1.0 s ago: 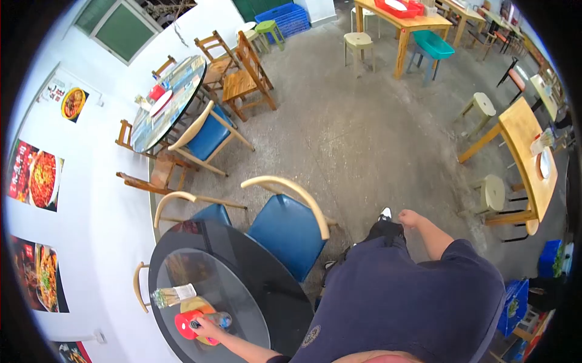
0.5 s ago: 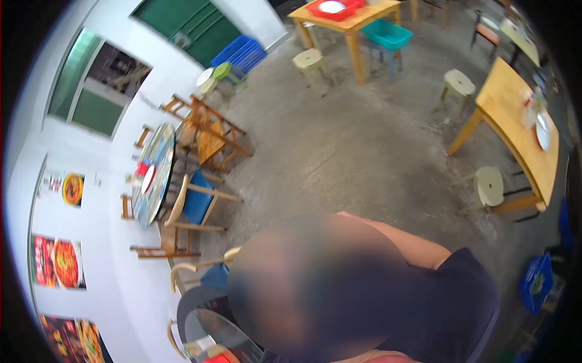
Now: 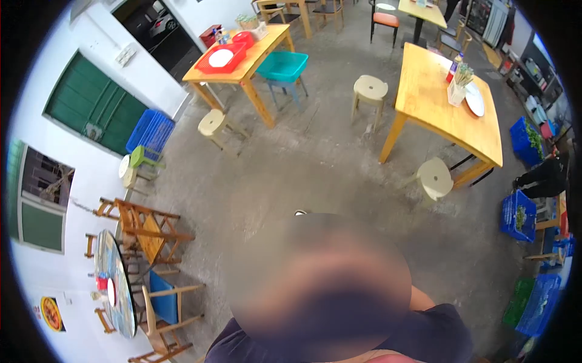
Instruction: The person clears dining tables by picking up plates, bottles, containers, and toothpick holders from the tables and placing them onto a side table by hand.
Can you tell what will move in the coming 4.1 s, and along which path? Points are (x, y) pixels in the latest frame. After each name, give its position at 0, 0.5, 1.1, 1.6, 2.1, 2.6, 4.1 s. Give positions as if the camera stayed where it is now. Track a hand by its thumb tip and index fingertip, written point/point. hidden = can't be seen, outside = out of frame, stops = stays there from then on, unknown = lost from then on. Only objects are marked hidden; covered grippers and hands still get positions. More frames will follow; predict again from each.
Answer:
clear glass bottle with blue labels: hidden hidden hidden (260, 51) (237, 33) (227, 14) (227, 27)
left hand: (335, 270)/(337, 264) (265, 142)/(266, 137) (276, 61)/(275, 56) (263, 46)/(260, 45) (216, 54)/(212, 54) (218, 62)/(213, 64) (219, 65)/(214, 68)
right hand: (333, 277)/(328, 242) (267, 156)/(264, 133) (270, 75)/(266, 70) (258, 58)/(256, 56) (238, 32)/(239, 29) (227, 12)/(227, 10) (225, 24)/(232, 22)

